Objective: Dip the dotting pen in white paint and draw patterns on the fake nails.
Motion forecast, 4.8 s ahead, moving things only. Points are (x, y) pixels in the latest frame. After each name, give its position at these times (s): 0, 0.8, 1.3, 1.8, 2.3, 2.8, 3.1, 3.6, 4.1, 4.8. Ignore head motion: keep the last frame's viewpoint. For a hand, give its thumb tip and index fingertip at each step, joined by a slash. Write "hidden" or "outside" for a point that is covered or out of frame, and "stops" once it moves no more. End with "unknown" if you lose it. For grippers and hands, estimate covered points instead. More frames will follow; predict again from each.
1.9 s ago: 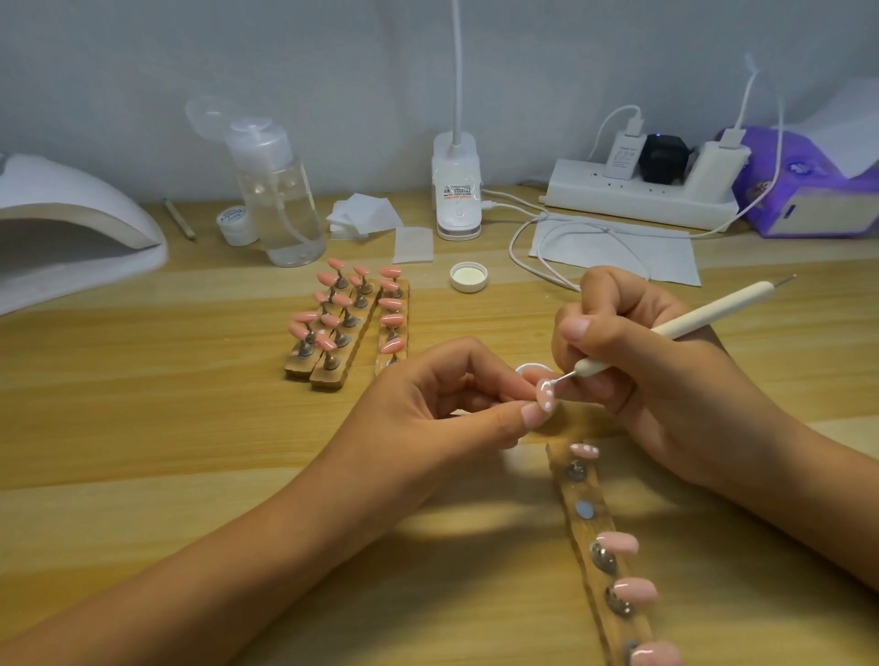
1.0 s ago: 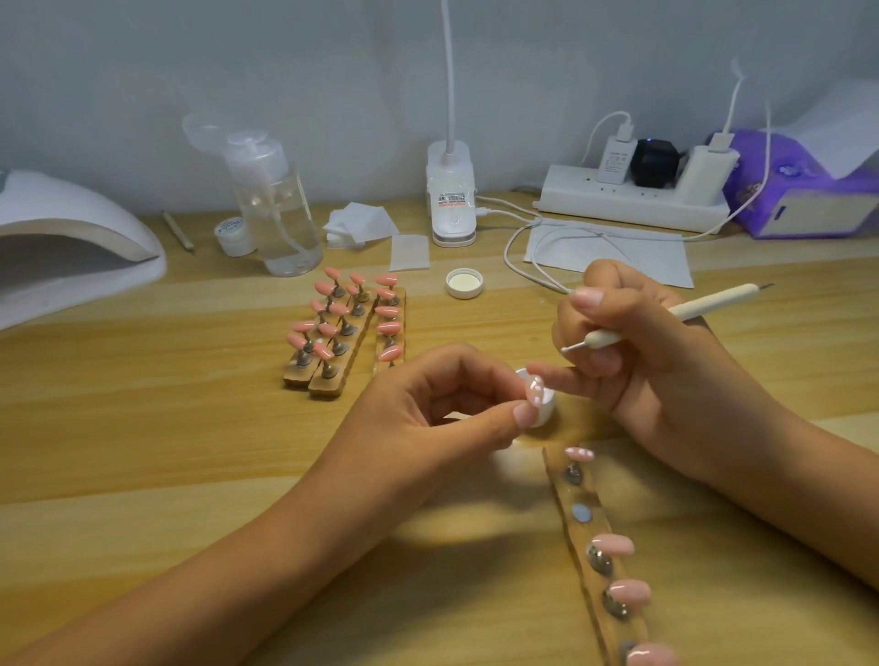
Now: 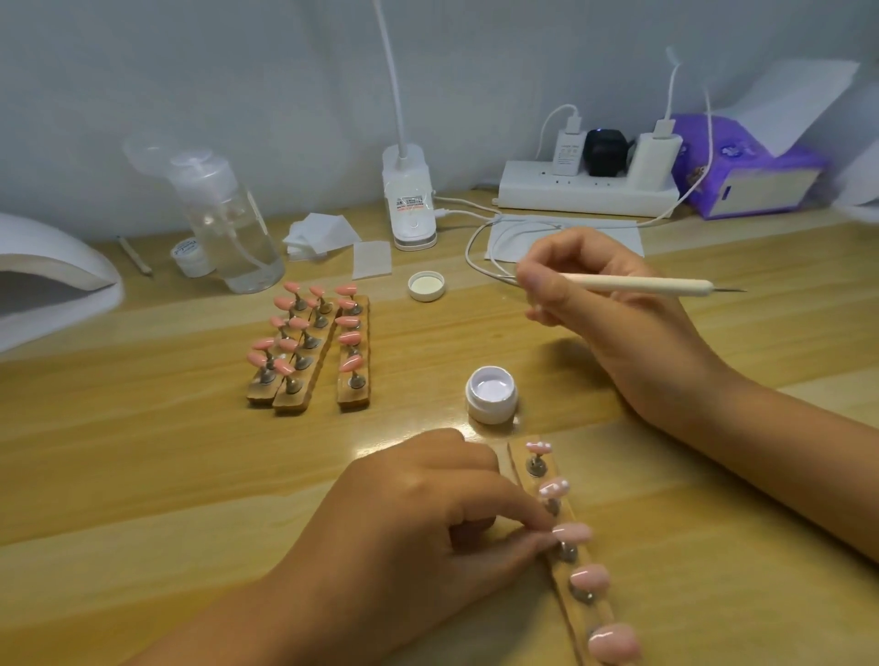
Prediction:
cream dotting pen: (629, 284) (553, 297) (536, 310) (607, 277) (616, 309) (598, 319) stops
pink fake nail on metal stand: (570, 537) (477, 374) (454, 359) (455, 358) (481, 380) (486, 385) stops
left hand: (560, 526)/(551, 529) (487, 404)/(514, 384) (454, 392)/(462, 373) (461, 388)/(472, 367) (487, 408)/(490, 399) (495, 414)/(488, 410) stops
right hand: (525, 268)/(517, 265) (494, 317)/(495, 342) (480, 334)/(483, 358) (493, 314)/(514, 318) (504, 299)/(547, 319) (503, 327)/(557, 343) (505, 339)/(556, 342) stops

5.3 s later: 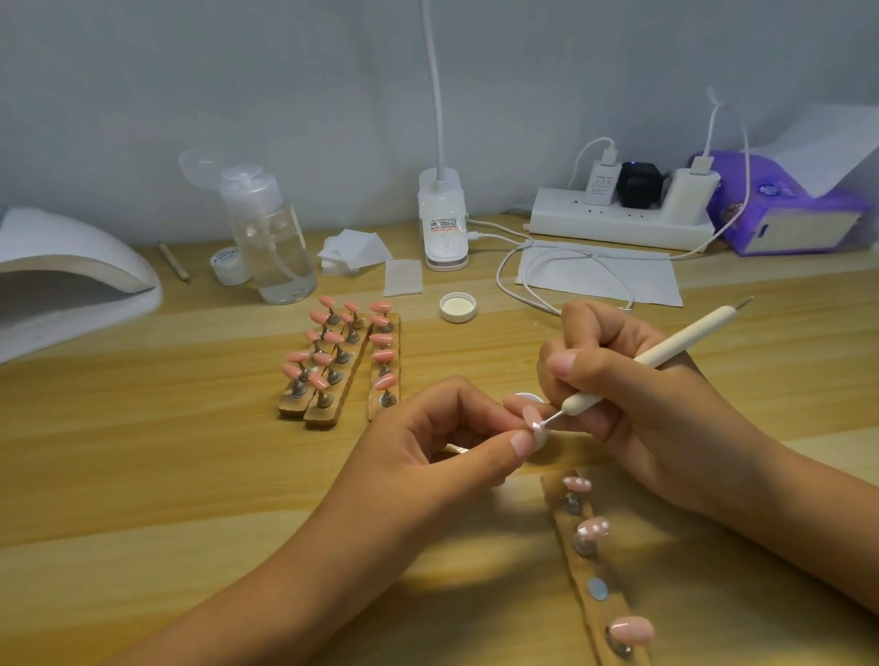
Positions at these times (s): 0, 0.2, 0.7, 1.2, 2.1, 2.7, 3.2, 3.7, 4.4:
cream dotting pen: (647, 360) (648, 358) (672, 342) (630, 353) (603, 343) (646, 298) (658, 346) (647, 356) (640, 358)
pink fake nail on metal stand: (533, 419) (534, 419) (534, 422) (515, 409) (496, 387) (506, 395) (522, 409) stops
left hand: (533, 449)/(533, 449) (542, 451)/(533, 446) (540, 451)/(534, 440) (521, 435)/(521, 427) (505, 413)/(506, 404) (508, 422)/(516, 411) (530, 437)/(527, 432) (526, 443)/(525, 439) (535, 444)/(525, 440)
right hand: (556, 365)/(602, 378) (550, 370)/(605, 380) (553, 302)/(581, 349) (523, 362)/(562, 386) (531, 346)/(530, 387) (569, 310)/(570, 321) (560, 328)/(612, 358) (550, 350)/(605, 373) (550, 351)/(596, 377)

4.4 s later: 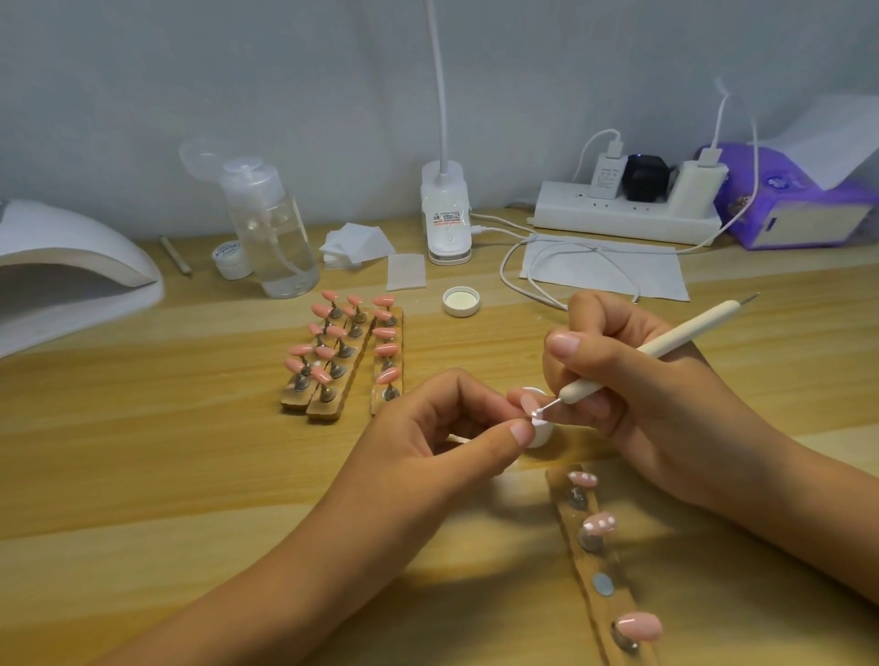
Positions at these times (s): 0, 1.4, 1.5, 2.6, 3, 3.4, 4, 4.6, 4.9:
cream dotting pen: (648, 352) (573, 323) (567, 326) (654, 343) (650, 347) (654, 335) (660, 347) (576, 312) (557, 323)
pink fake nail on metal stand: (530, 408) (502, 383) (503, 382) (532, 405) (533, 407) (530, 405) (504, 379) (497, 377) (496, 376)
left hand: (541, 439)/(530, 434) (511, 411)/(507, 411) (510, 413)/(507, 410) (535, 433)/(541, 426) (538, 434)/(542, 429) (535, 433)/(535, 425) (513, 407)/(518, 395) (503, 406)/(511, 393) (505, 404)/(510, 395)
right hand: (556, 344)/(603, 371) (517, 368)/(523, 375) (519, 375)/(526, 385) (551, 327)/(615, 355) (559, 335)/(609, 357) (583, 273)/(577, 325) (544, 334)/(562, 334) (532, 353)/(521, 364) (520, 364)/(514, 376)

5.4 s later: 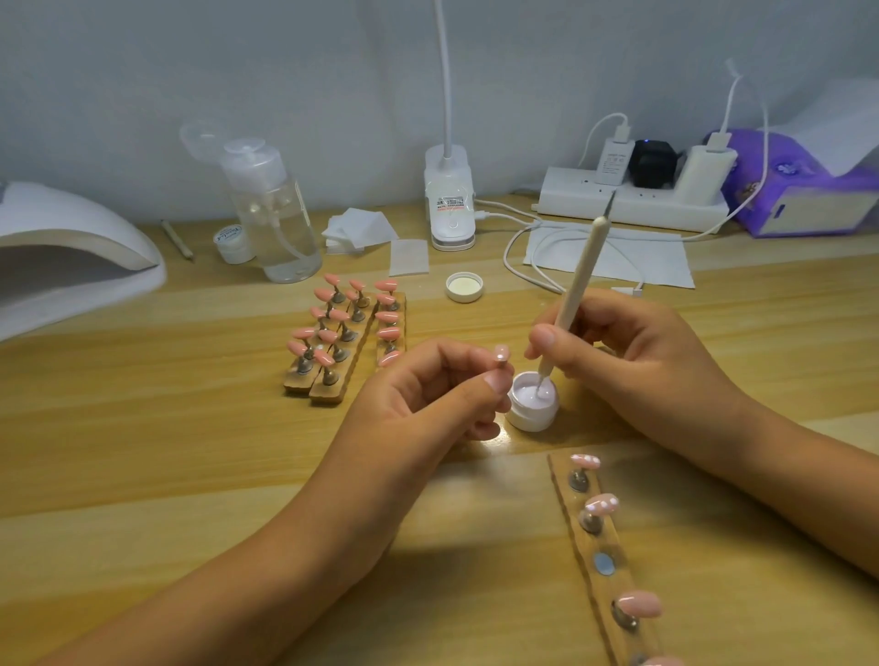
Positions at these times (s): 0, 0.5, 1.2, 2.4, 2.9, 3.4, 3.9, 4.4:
cream dotting pen: (575, 294) (688, 306) (676, 322) (666, 330) (664, 330) (665, 329) (664, 330) (681, 314)
pink fake nail on metal stand: (501, 358) (523, 374) (539, 393) stops
left hand: (520, 388)/(518, 372) (528, 406)/(541, 384) (549, 419)/(543, 410) stops
right hand: (528, 334)/(523, 349) (597, 287)/(622, 298) (561, 310)/(617, 342) (566, 330)/(611, 352) (547, 329)/(605, 351) (554, 324)/(611, 349) (555, 325)/(608, 351) (600, 267)/(580, 314)

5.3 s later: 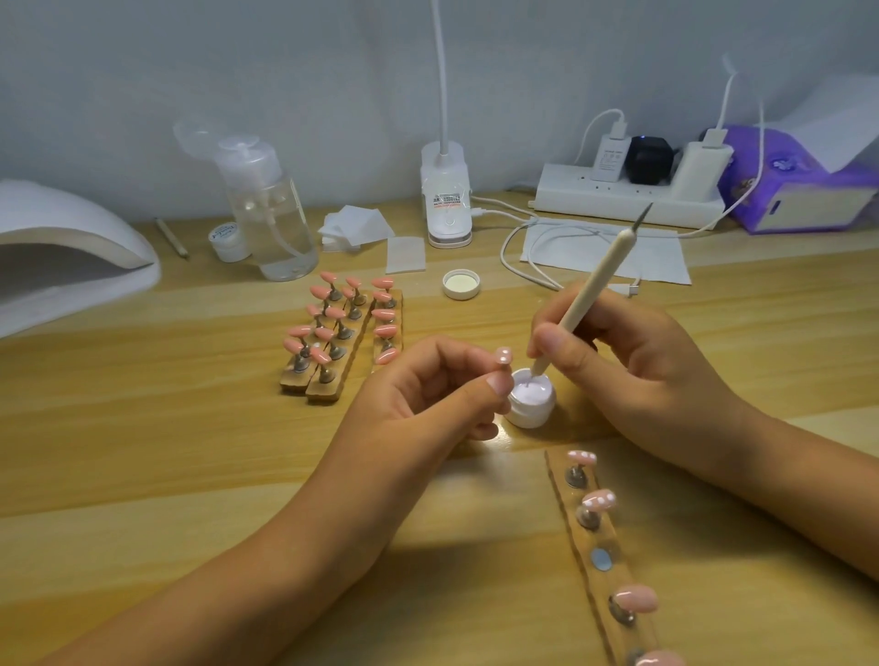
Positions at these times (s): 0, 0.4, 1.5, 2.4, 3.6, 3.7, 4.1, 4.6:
cream dotting pen: (588, 297) (568, 311) (676, 315) (665, 327) (663, 327) (662, 325) (671, 316) (670, 324)
pink fake nail on metal stand: (504, 360) (505, 362) (537, 394) stops
left hand: (512, 388)/(513, 377) (512, 390)/(514, 377) (543, 419)/(545, 412) (545, 422)/(545, 413) (544, 421)/(543, 412) (546, 419)/(544, 413) (545, 415)/(544, 413) (541, 415)/(557, 404)
right hand: (537, 330)/(526, 345) (518, 348)/(522, 364) (567, 295)/(617, 331) (550, 332)/(608, 342) (552, 325)/(603, 345) (553, 321)/(608, 340) (555, 302)/(610, 329) (548, 326)/(609, 342)

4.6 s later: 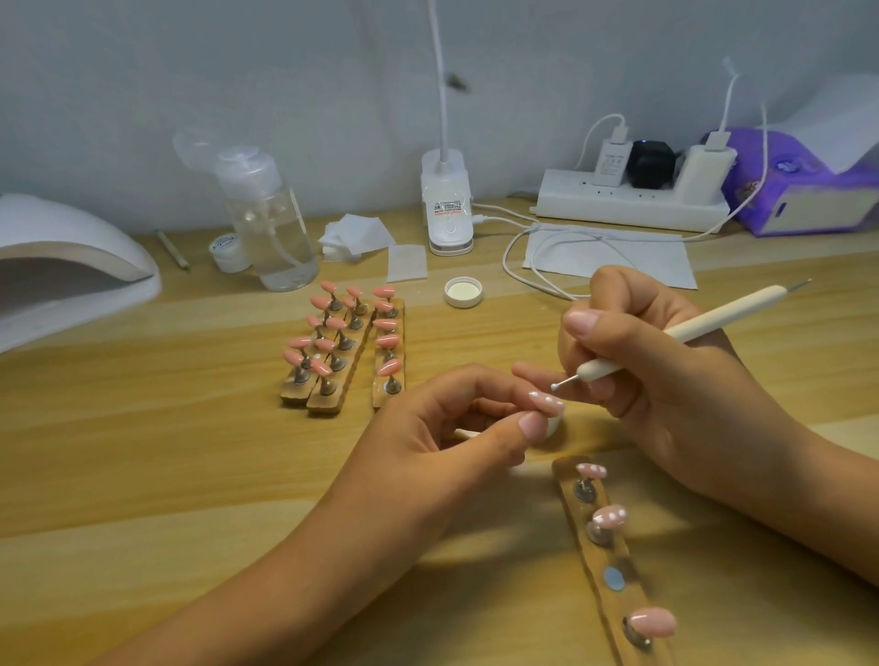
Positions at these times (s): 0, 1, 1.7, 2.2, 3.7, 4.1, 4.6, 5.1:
cream dotting pen: (681, 332) (674, 337) (676, 336) (676, 330) (695, 304) (662, 289) (628, 285) (584, 315)
pink fake nail on metal stand: (545, 405) (550, 408) (550, 407) (549, 408) (637, 568) stops
pink fake nail on metal stand: (650, 625) (650, 625) (650, 625) (650, 625) (650, 625) (651, 628) (690, 599) (488, 350)
left hand: (548, 427)/(565, 417) (548, 427)/(566, 423) (555, 427)/(569, 417) (548, 427)/(566, 423) (631, 575)/(614, 575) (632, 612)/(638, 601) (652, 591)/(673, 576) (496, 381)/(490, 367)
right hand: (554, 336)/(617, 351) (551, 347)/(619, 356) (569, 341)/(622, 358) (559, 325)/(615, 350) (592, 255)/(617, 314) (570, 293)/(550, 281) (553, 318)/(551, 340) (517, 357)/(521, 370)

